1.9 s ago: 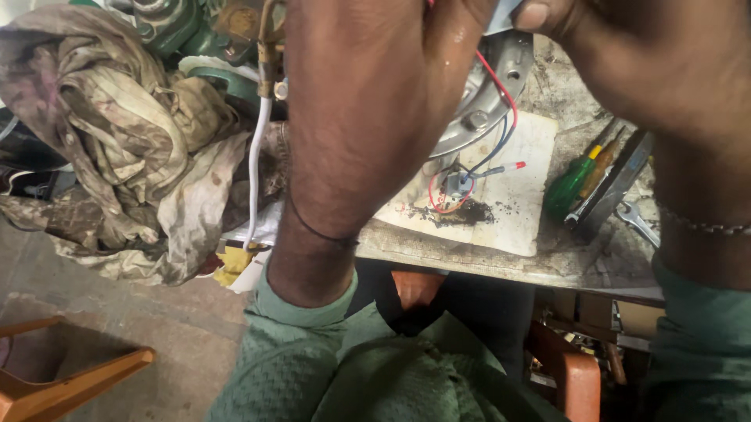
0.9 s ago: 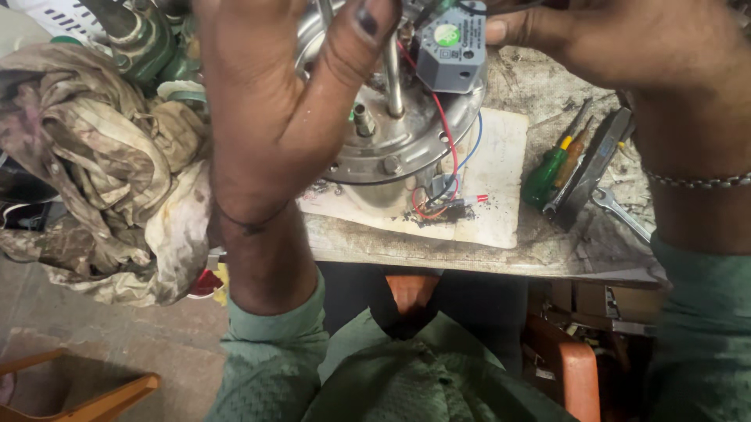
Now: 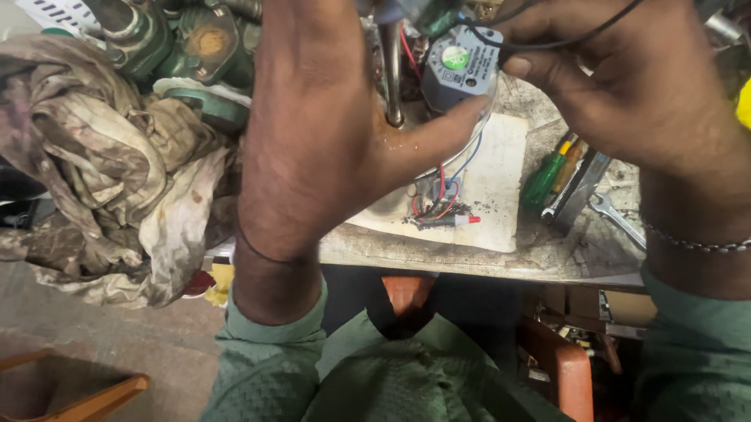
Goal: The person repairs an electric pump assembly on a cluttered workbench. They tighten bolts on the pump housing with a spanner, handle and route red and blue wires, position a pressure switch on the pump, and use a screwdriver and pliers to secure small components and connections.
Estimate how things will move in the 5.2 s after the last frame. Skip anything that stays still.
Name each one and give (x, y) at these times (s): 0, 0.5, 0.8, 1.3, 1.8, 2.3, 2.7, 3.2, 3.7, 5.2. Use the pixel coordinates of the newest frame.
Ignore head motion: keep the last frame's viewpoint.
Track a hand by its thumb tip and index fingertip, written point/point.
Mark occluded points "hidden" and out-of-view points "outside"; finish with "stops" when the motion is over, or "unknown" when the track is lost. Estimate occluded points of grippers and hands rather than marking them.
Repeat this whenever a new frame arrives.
grey thermostat with green sticker: (462, 67) (458, 71) (449, 74) (439, 83) (429, 86) (429, 82) (445, 71) (448, 72) (440, 79) (437, 87)
steel tank assembly with flange and pipes: (397, 117) (395, 120) (385, 120) (381, 125) (373, 125) (374, 123) (378, 121) (381, 118) (373, 117) (372, 120)
silver open-ended spanner: (552, 211) (552, 211) (552, 211) (552, 211) (554, 215) (584, 187) (591, 187) (635, 138) (597, 81) (608, 32)
flat grey metal file: (580, 190) (580, 190) (580, 190) (580, 190) (609, 152) (604, 149) (604, 149) (627, 187) stops
left hand: (425, 141)/outside (431, 123)/outside (407, 129)/outside (402, 151)/outside (393, 158)/(304, 13) (392, 158)/(309, 21) (390, 146)/(344, 19) (396, 141)/(353, 26) (397, 143)/outside (400, 149)/outside
right hand: (511, 64)/(509, 50) (504, 79)/(504, 45) (519, 90)/(511, 49) (619, 145)/(606, 134) (544, 232)/(554, 211) (574, 214)/(602, 221) (575, 207)/(620, 220) (634, 174)/(639, 165) (545, 98)/(551, 76) (594, 40)/(606, 14)

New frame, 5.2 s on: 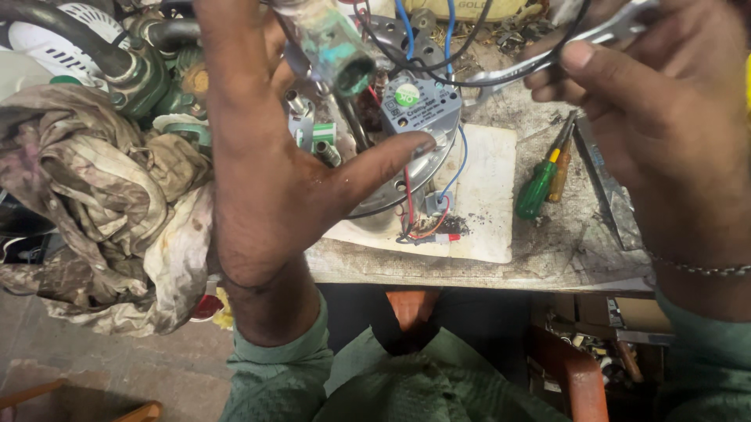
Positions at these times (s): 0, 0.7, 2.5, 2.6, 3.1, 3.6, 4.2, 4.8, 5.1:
silver open-ended spanner: (561, 55) (511, 93) hidden outside (501, 58) (497, 41) (498, 40) (488, 33) (494, 17)
left hand: (390, 167)/(272, 10) (385, 157)/(278, 11) (349, 110)/outside (349, 113)/outside (351, 112)/(269, 7) (345, 121)/(269, 15) (343, 119)/(262, 6) (346, 115)/outside (344, 114)/outside
right hand: (570, 53)/(577, 28) (533, 102)/(520, 88) unknown

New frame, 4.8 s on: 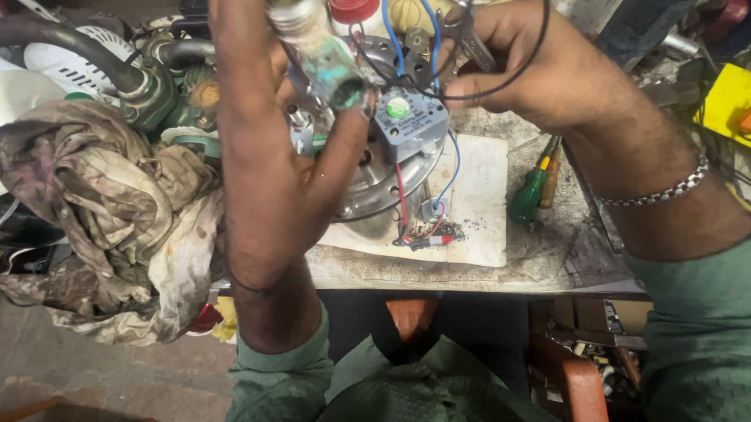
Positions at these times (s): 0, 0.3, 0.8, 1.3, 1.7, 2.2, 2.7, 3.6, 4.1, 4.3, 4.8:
silver open-ended spanner: (476, 49) (482, 35) (477, 48) (477, 54) (476, 54) (473, 63) (473, 61) (508, 19) (489, 132) (481, 138) (489, 156)
left hand: (345, 126)/(260, 21) (342, 125)/(259, 20) (342, 127)/(261, 23) (341, 132)/(266, 26) (340, 140)/(278, 39) (338, 136)/(285, 39) (338, 135)/(282, 36) (338, 136)/(281, 35) (337, 139)/(274, 38) (340, 140)/(273, 35) (334, 136)/(269, 32)
right hand: (453, 99)/(451, 86) (453, 93)/(445, 75) (451, 91)/(443, 80) (453, 95)/(448, 84) (449, 94)/(445, 91) (452, 115)/(429, 83) (449, 90)/(442, 79) (466, 60)/(458, 50) (486, 107)/(446, 79) (478, 105)/(451, 85) (465, 115)/(451, 85)

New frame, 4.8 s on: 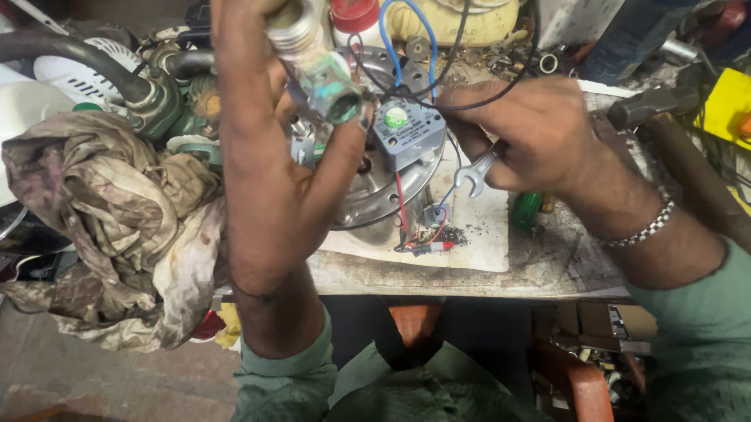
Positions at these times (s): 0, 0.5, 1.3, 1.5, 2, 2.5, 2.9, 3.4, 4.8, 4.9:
steel tank assembly with flange and pipes: (359, 163) (359, 166) (361, 165) (349, 144) stops
silver open-ended spanner: (490, 162) (480, 147) (551, 107) (579, 112) (579, 163) (487, 115) (555, 126) (554, 173) (558, 177) (566, 179)
steel bolt: hidden hidden (479, 124) (491, 123) (487, 164) (441, 165) (456, 168) (465, 162) (478, 175) (480, 175)
small steel nut: hidden hidden hidden hidden hidden hidden (501, 99) (483, 143) (494, 168) (498, 167)
left hand: (337, 144)/(274, 44) (341, 146)/(277, 51) (350, 137)/(260, 29) (431, 158)/(390, 100) (475, 186)/(468, 165) (431, 179)/(418, 165) (440, 182)/(432, 165) (450, 181)/(441, 165) (454, 185)/(458, 158) (454, 187)/(452, 161)
right hand: (466, 122)/(452, 92) (452, 149)/(449, 127) (481, 136)/(483, 140) (509, 133)/(500, 144) (498, 174)/(485, 170) (490, 103)/(455, 90) (499, 98)/(493, 88) (486, 150)/(484, 130) (494, 176)/(487, 153) (495, 173)/(488, 149)

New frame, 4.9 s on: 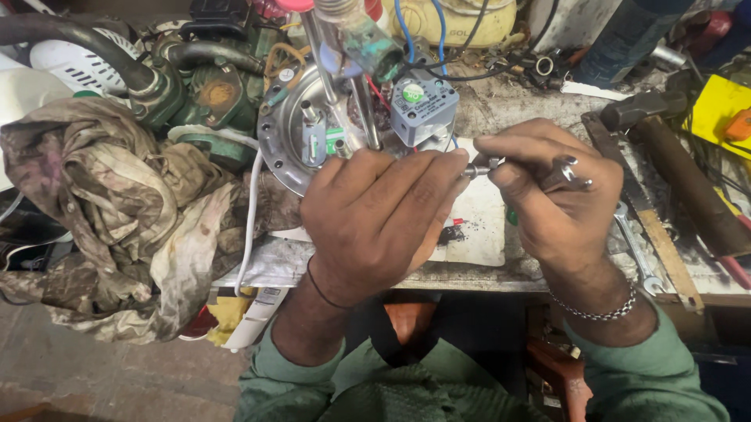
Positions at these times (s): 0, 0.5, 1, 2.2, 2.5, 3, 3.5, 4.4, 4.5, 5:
silver open-ended spanner: (561, 176) (581, 209) (586, 227) (558, 245) (559, 246) (526, 237) (596, 224) (574, 187) (572, 184) (563, 168)
steel bolt: (479, 170) (479, 173) (477, 186) (479, 186) (476, 186) (480, 187) (477, 204) (340, 213) (336, 214) hidden
small steel nut: (495, 163) (494, 172) (494, 183) (491, 185) (486, 186) (484, 188) (476, 204) hidden hidden hidden
left hand: (453, 181)/(452, 155) (461, 184)/(452, 156) (466, 193)/(454, 171) (469, 191)/(458, 162) (472, 190)/(457, 165) (467, 188)/(462, 160) (459, 212)/(444, 186) (337, 220)/(334, 210) (339, 223)/(331, 205) (380, 214)/(349, 203)
right hand: (492, 170)/(487, 145) (495, 183)/(503, 160) (496, 188)/(507, 173) (495, 267)/(491, 182) (510, 273)/(500, 173) (484, 274)/(482, 176) (580, 252)/(543, 179) (618, 195)/(612, 159) (604, 190)/(604, 153) (563, 185)/(558, 148)

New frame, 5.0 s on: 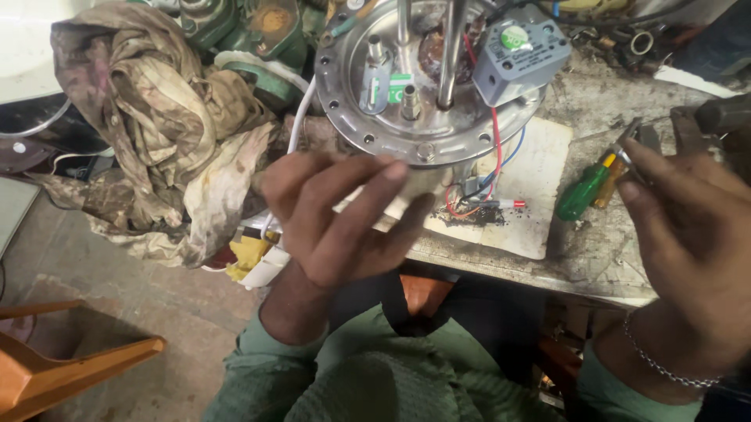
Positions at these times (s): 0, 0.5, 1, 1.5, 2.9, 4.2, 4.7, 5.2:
grey thermostat with green sticker: (520, 56) (520, 56) (517, 68) (521, 109) (546, 40) (531, 49) (537, 53) outside
steel tank assembly with flange and pipes: (431, 94) (428, 93) (432, 108) (439, 136) (453, 80) (444, 94) (445, 92) (446, 77)
silver open-ended spanner: (634, 166) (631, 184) (600, 106) (632, 109) (620, 17) (570, 33) outside hidden
left hand: (421, 182)/(394, 164) (436, 113)/outside (437, 116)/outside (444, 154)/(428, 55) (459, 100)/outside (452, 102)/outside (452, 106)/(440, 2) (454, 96)/outside
right hand: (628, 185)/(634, 143) (609, 195)/(618, 158) (518, 121)/(591, 34) (526, 139)/(588, 46) (586, 73)/(601, 54) (515, 97)/outside (528, 86)/outside outside

